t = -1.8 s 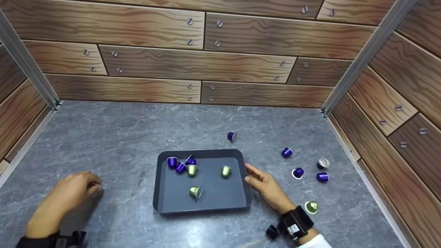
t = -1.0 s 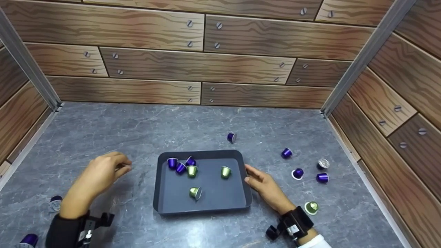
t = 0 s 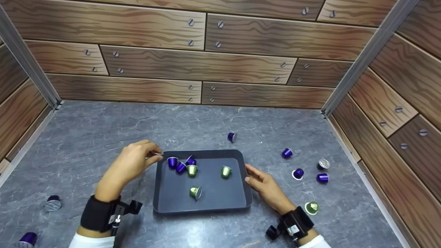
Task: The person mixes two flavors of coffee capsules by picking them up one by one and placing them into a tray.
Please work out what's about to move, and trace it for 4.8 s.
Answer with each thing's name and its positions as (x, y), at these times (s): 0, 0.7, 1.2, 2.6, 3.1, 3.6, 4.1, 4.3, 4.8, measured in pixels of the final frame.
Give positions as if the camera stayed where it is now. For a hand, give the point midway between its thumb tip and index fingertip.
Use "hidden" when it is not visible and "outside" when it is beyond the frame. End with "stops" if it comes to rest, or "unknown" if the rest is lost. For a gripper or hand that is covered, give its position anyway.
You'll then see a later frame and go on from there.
green coffee capsule: (157, 154) (173, 154) (182, 160) hidden (179, 183) stops
left hand: (170, 158) (186, 159) (194, 165) (192, 183) (192, 182) (191, 169) (185, 159) (179, 158) (163, 159)

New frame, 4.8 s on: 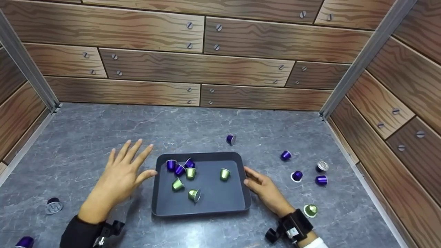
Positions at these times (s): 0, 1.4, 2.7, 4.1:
left hand: (162, 162) (106, 178) (85, 200) (83, 203)

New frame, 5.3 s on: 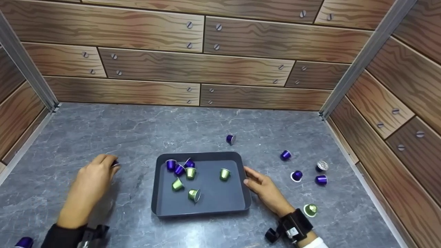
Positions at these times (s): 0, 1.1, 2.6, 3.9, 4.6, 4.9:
purple coffee capsule: (115, 163) (155, 144) (203, 166) (212, 193) stops
left hand: (129, 164) (168, 145) (214, 169) (219, 189) (218, 177) (214, 174)

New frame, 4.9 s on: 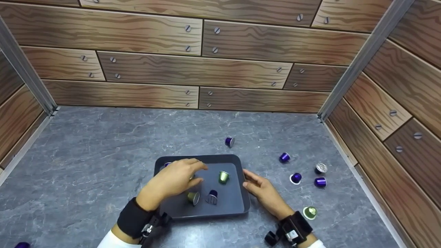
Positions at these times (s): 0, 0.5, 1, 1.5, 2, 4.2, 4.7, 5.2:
purple coffee capsule: (23, 245) (23, 245) (23, 245) (23, 245) (23, 245) hidden hidden (44, 216)
left hand: (213, 177) (207, 172) (194, 174) (176, 174) (152, 177) unknown

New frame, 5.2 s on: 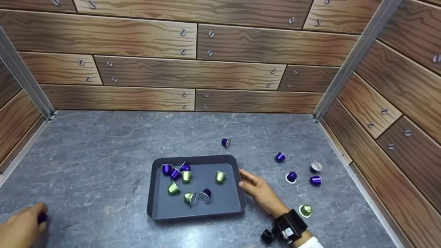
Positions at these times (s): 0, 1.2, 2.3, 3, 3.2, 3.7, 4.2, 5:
purple coffee capsule: (42, 218) (112, 166) (158, 145) (184, 148) (190, 152) (198, 164) (200, 170) (201, 175)
left hand: (58, 218) (127, 167) (172, 147) (197, 151) (202, 156) (209, 167) (210, 173) (209, 178)

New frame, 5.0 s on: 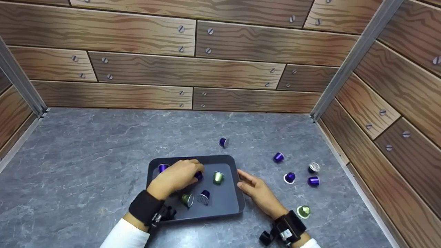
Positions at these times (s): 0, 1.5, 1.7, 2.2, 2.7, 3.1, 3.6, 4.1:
purple coffee capsule: (198, 176) (209, 175) stops
left hand: (207, 178) (202, 157) (194, 156) (168, 155) (156, 169) (158, 174) (158, 178) (158, 180)

